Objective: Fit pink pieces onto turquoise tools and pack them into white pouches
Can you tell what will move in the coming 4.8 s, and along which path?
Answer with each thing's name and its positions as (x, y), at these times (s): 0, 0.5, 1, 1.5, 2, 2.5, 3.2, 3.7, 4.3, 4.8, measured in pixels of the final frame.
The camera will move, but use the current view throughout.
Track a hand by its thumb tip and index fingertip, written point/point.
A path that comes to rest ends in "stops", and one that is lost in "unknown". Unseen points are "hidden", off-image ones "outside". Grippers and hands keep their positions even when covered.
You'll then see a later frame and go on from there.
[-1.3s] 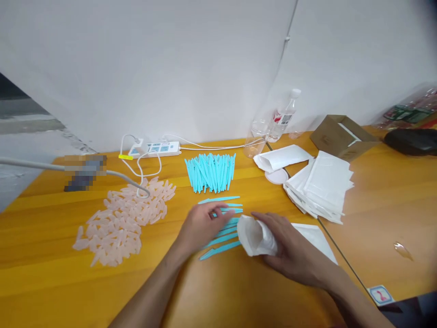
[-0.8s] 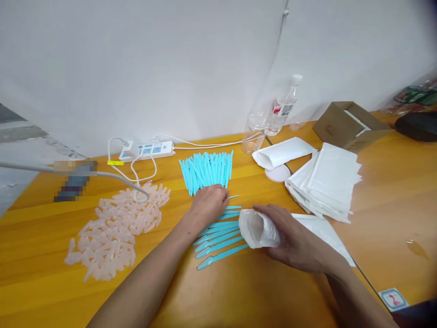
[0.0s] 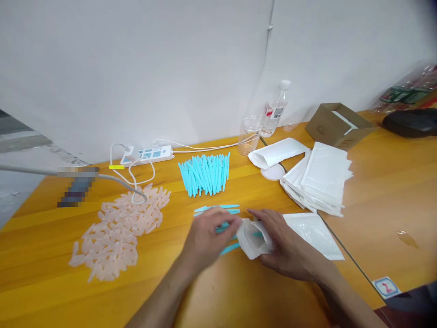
white padded pouch: (288, 237) (291, 237) (287, 237) (287, 242) (290, 241) (288, 242) (288, 246) (291, 245) (289, 246) (299, 252)
turquoise tool: (218, 207) (223, 203) (219, 215) (245, 238) hidden hidden hidden hidden hidden hidden
turquoise tool: (220, 211) (220, 211) (220, 211) (220, 211) (224, 208) (213, 205) (239, 238) hidden hidden hidden
turquoise tool: (221, 216) (221, 216) (221, 216) (221, 216) (221, 216) (221, 216) (221, 216) (219, 201) (247, 240) hidden
left hand: (245, 222)/(247, 224) (232, 200)/(232, 204) (196, 213)/(199, 206) (243, 230)/(249, 234) (229, 206)/(229, 210) (214, 197)/(210, 179) (241, 233)/(246, 230) (221, 203)/(222, 195) (253, 249)/(260, 246) (226, 216)/(229, 221)
right hand: (263, 251)/(249, 214) (267, 248)/(254, 207) (263, 248)/(250, 205) (262, 254)/(248, 209) (266, 255)/(254, 208) (265, 255)/(253, 209) (261, 259)/(249, 213) (266, 260)/(254, 213) (264, 261)/(253, 215) (275, 267)/(261, 218)

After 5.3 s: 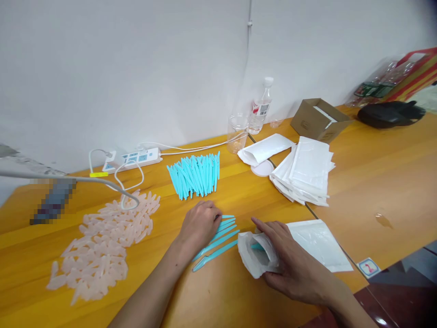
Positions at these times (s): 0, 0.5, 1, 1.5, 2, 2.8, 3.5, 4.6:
white padded pouch: (292, 248) (295, 250) (290, 251) (293, 253) (292, 261) (296, 259) (291, 261) (298, 264)
turquoise tool: (217, 219) (210, 231) (237, 248) hidden hidden hidden hidden hidden
turquoise tool: (220, 225) (220, 225) (220, 225) (215, 216) (240, 256) hidden hidden hidden
turquoise tool: (217, 231) (217, 231) (217, 231) (217, 231) (217, 231) (208, 240) hidden hidden
turquoise tool: (216, 238) (216, 238) (216, 238) (216, 238) (216, 238) (216, 238) (220, 235) (241, 263)
left hand: (219, 216)/(221, 219) (199, 224)/(193, 198) (238, 242)/(245, 236) (216, 216)/(219, 212) (237, 265)/(241, 255) (203, 234)/(194, 207) (225, 234)/(228, 235) (240, 259)/(249, 258)
right hand: (272, 268)/(253, 221) (277, 270)/(259, 217) (271, 272)/(251, 224) (272, 279)/(246, 233) (272, 281)/(252, 230) (273, 282)/(247, 235) (272, 291)/(242, 241) (273, 287)/(247, 239)

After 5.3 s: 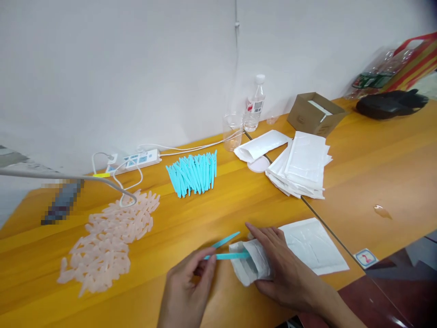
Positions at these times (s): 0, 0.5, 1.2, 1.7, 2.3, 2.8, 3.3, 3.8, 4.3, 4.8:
white padded pouch: (287, 252) (284, 254) (298, 213) (255, 139) (258, 147) stops
turquoise tool: (227, 256) (247, 263) hidden hidden hidden hidden hidden hidden hidden hidden
turquoise tool: hidden hidden hidden hidden hidden hidden (212, 167) (208, 178) (199, 208) (202, 208)
translucent pink cap: hidden hidden hidden hidden hidden hidden hidden hidden (144, 224) (169, 212)
left hand: (219, 261)/(220, 254) (239, 273)/(246, 266) (211, 280)/(190, 236) (140, 271)/(123, 246) (151, 246)/(154, 235) (173, 251)/(173, 236) (203, 263)/(207, 247) (205, 259)/(209, 244) (150, 227)/(149, 223) (167, 220)/(173, 211)
right hand: (268, 275)/(246, 227) (262, 276)/(256, 222) (291, 218)/(281, 210) (263, 139)/(253, 130) (222, 243)/(210, 232) (220, 229)/(215, 225) (207, 173)/(211, 176) (213, 184)/(216, 185) (203, 209)/(206, 215) (206, 210)/(205, 213)

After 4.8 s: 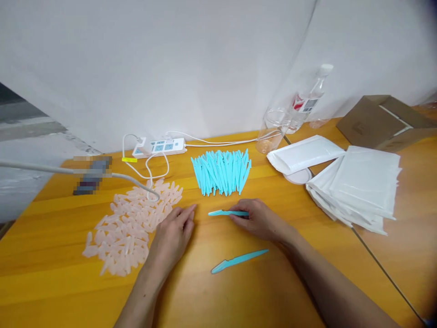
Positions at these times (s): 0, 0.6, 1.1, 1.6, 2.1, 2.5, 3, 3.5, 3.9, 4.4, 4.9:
turquoise tool: hidden hidden hidden hidden hidden hidden (247, 170) (256, 175) (237, 222) stops
translucent pink cap: (192, 209) (207, 242) (202, 218) (203, 219) (213, 215) (212, 211) stops
translucent pink cap: hidden hidden hidden hidden hidden hidden hidden hidden (166, 210) (178, 211) (183, 211)
left hand: (190, 218)/(195, 207) (201, 236)/(208, 238) (197, 226)/(202, 222) (198, 223)/(202, 222) (213, 217)/(217, 216) (216, 215)/(219, 207) (214, 215)/(218, 208) (178, 214)/(180, 206) (167, 214)/(172, 209) (177, 210)/(178, 209) (181, 214)/(185, 211)
right hand: (233, 215)/(231, 218) (233, 213)/(233, 220) (233, 216)/(233, 222) (232, 218)/(235, 225) (232, 215)/(228, 212) (232, 209)/(231, 210) (241, 175)/(244, 175) (253, 175)/(253, 178) (245, 221)/(248, 228) (246, 222)/(244, 228) (245, 221)/(243, 227)

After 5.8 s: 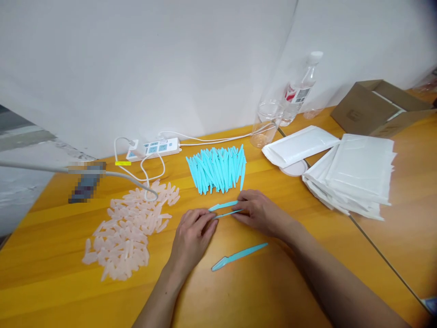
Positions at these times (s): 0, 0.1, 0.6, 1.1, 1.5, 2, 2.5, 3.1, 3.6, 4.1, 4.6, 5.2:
turquoise tool: (242, 176) (242, 176) (242, 176) (243, 176) (258, 171) (238, 206) (233, 208) (231, 218) (230, 214) stops
turquoise tool: hidden hidden hidden hidden hidden hidden hidden hidden hidden (239, 165) (239, 167) (238, 200)
translucent pink cap: hidden hidden hidden hidden (166, 216) (177, 217) (200, 217) (214, 224) (214, 219) stops
translucent pink cap: hidden hidden hidden hidden hidden hidden hidden hidden hidden hidden (157, 205) (180, 212)
left hand: (215, 222)/(218, 216) (214, 222)/(218, 217) (212, 219)/(214, 213) (181, 216)/(180, 214) (164, 226)/(165, 223) (176, 224)/(178, 220) (196, 223)/(198, 218) (213, 229)/(219, 220) (211, 224)/(215, 221) (168, 213)/(172, 206) (150, 213)/(155, 205) (176, 216)/(177, 215)
right hand: (235, 213)/(235, 215) (235, 213)/(233, 212) (235, 211)/(234, 212) (242, 183)/(247, 182) (258, 176)/(261, 181) (250, 204)/(248, 209) (243, 207)/(243, 215) (242, 217)/(242, 221) (241, 212)/(239, 216) (235, 172)/(239, 174) (234, 165)/(240, 171) (250, 199)/(249, 205)

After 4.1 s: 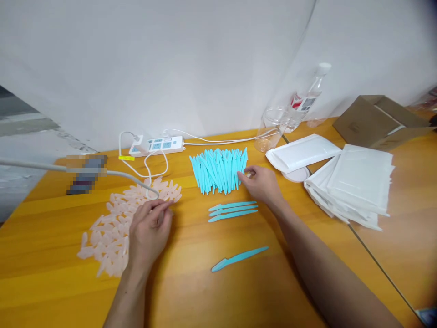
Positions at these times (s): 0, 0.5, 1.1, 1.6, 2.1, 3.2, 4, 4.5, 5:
turquoise tool: (243, 168) (244, 170) (241, 202) (234, 214) (232, 217) (232, 220) (232, 225) (230, 221) (232, 220)
translucent pink cap: hidden (158, 203) (181, 211) (199, 215) (202, 218) (203, 225) (213, 229) (214, 225) (214, 225)
left hand: (171, 210)/(175, 204) (152, 210)/(158, 202) (179, 215)/(179, 213) (196, 220)/(196, 214) (197, 215)/(198, 217) (197, 221)/(199, 224) (212, 234)/(215, 227) (204, 225)/(203, 221) (164, 222)/(162, 224)
right hand: (239, 174)/(243, 176) (239, 167)/(245, 174) (254, 201)/(252, 208) (243, 214)/(247, 228) (240, 216)/(246, 229) (242, 222)/(248, 234) (240, 225)/(240, 225) (243, 209)/(245, 212) (229, 174)/(232, 180)

